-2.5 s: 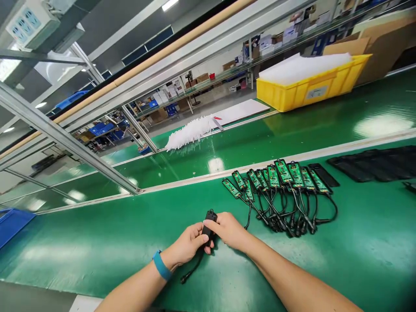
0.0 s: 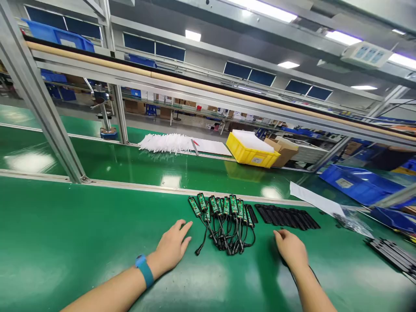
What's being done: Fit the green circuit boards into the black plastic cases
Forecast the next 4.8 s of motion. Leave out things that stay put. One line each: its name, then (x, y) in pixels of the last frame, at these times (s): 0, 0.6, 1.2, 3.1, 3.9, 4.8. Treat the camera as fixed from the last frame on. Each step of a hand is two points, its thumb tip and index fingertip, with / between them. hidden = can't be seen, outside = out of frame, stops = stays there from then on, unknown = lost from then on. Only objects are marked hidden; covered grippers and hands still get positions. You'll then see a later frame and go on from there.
green circuit board in black shell with cable: (194, 206) (184, 207) (159, 208) (130, 196) (155, 213) (169, 222)
green circuit board in black shell with cable: (207, 212) (207, 212) (182, 222) hidden (185, 208) (185, 208)
black plastic case cover: (252, 214) (252, 212) (261, 221) (173, 232) (178, 230) (175, 223)
left hand: (188, 238)/(193, 224) (192, 222)/(190, 216) (155, 216)/(156, 204) (136, 199)/(139, 196) (161, 210)/(163, 215) (171, 227)/(176, 216)
right hand: (275, 231)/(275, 235) (251, 206)/(254, 212) (255, 211)/(260, 214) (174, 223)/(176, 217) (182, 221)/(184, 216) (182, 221)/(181, 217)

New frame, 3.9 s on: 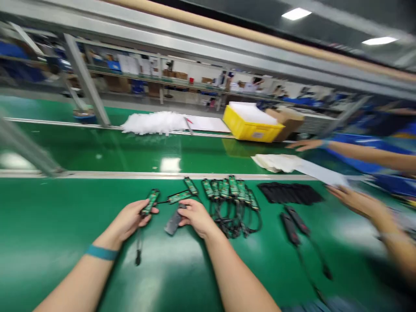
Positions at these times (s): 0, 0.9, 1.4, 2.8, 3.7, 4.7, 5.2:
green circuit board in black shell with cable: (150, 204) (168, 211) (168, 212) (161, 202) (169, 210) (169, 213) (164, 214)
black plastic case cover: (174, 222) (170, 214) (169, 214) (167, 217) (169, 212) (170, 217) (170, 218)
left hand: (154, 202)/(156, 207) (167, 219)/(171, 207) (165, 218)/(171, 207) (157, 201)/(161, 198) (166, 218)/(173, 207) (168, 218)/(172, 216) (164, 222)/(164, 221)
right hand: (178, 211)/(181, 205) (179, 211)/(178, 207) (179, 211)/(177, 206) (178, 211)/(175, 206) (178, 212)/(176, 207) (176, 211)/(177, 209) (176, 216)/(173, 211)

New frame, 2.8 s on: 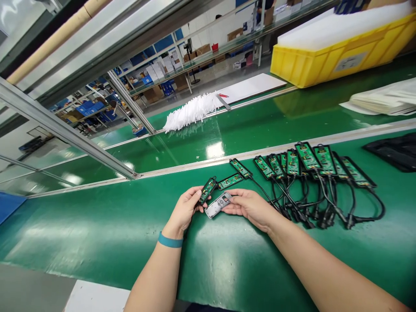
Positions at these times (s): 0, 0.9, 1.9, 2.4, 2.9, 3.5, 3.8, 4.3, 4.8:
green circuit board in black shell with cable: (207, 192) (216, 199) (218, 204) (219, 206) (221, 204) (221, 207) (225, 203) (229, 201) (235, 195)
black plastic case cover: (218, 205) (219, 201) (220, 206) (220, 207) (222, 205) (221, 207) (225, 203) (229, 201) (235, 195)
left hand: (202, 191)/(207, 188) (216, 207)/(221, 196) (217, 208)/(222, 205) (215, 211)/(215, 210) (214, 208)/(215, 210) (219, 202)/(221, 210) (224, 206)/(227, 214) (227, 206)/(229, 212) (220, 202)/(231, 210)
right hand: (228, 199)/(223, 194) (228, 200)/(225, 195) (224, 200)/(225, 197) (226, 204)/(223, 200) (229, 203)/(227, 198) (223, 193)/(229, 204) (226, 190)/(234, 204) (222, 199)/(227, 207) (235, 182)/(239, 198)

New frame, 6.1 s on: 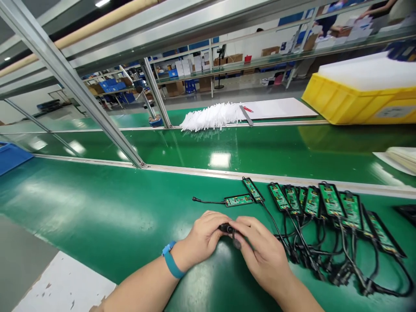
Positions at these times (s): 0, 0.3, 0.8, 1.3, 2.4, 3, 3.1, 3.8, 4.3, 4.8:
green circuit board in black shell with cable: (226, 229) (226, 229) (231, 235) outside hidden hidden hidden hidden hidden hidden
green circuit board in black shell with cable: (239, 200) (239, 200) (239, 200) (239, 200) (213, 203) (208, 197) (209, 198) (210, 198) (207, 199) (207, 206)
black plastic case cover: (226, 229) (226, 229) (231, 235) outside hidden hidden hidden hidden hidden hidden
black plastic case cover: hidden hidden outside outside outside (328, 204) (286, 216) (241, 233) (243, 230) (245, 227)
left hand: (224, 228)/(235, 225) (225, 233)/(232, 233) (231, 242)/(235, 238) (235, 222)/(233, 204) (217, 210)/(208, 194) (212, 207)/(212, 201) (213, 208)/(212, 202) (212, 199)/(216, 202) (217, 206)/(216, 204) (220, 215)/(216, 214)
right hand: (239, 236)/(227, 223) (238, 236)/(229, 227) (230, 239)/(232, 236) outside outside (322, 203)/(329, 197) (274, 209)/(283, 193) (232, 226)/(234, 210) (235, 218)/(232, 217) (222, 228)/(218, 230)

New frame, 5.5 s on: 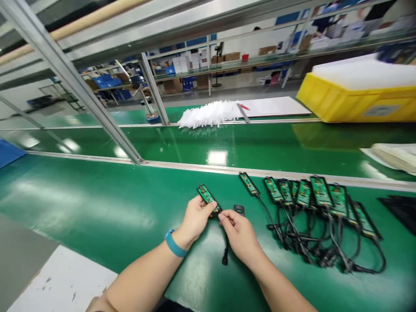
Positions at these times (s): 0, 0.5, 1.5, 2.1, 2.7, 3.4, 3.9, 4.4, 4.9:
green circuit board in black shell with cable: (209, 199) (210, 199) (210, 205) (212, 204) (207, 198) (210, 202) (212, 198) (215, 203) (222, 208)
black plastic case cover: (239, 211) (239, 211) (239, 211) (239, 211) (240, 223) (234, 223) (228, 217) (222, 212) (224, 211)
left hand: (218, 201)/(214, 203) (219, 201)/(216, 203) (220, 213)/(215, 215) (220, 215)/(217, 213) (207, 194)/(214, 201) (211, 199)/(212, 207) (211, 200)/(212, 207) (216, 208)/(219, 204) (220, 214)/(223, 204)
right hand: (220, 214)/(217, 218) (218, 215)/(217, 217) (213, 224)/(213, 232) (210, 220)/(213, 230) (242, 206)/(240, 202) (240, 209)/(241, 211) (237, 220)/(235, 203) (234, 215)/(235, 211) (232, 208)/(235, 202)

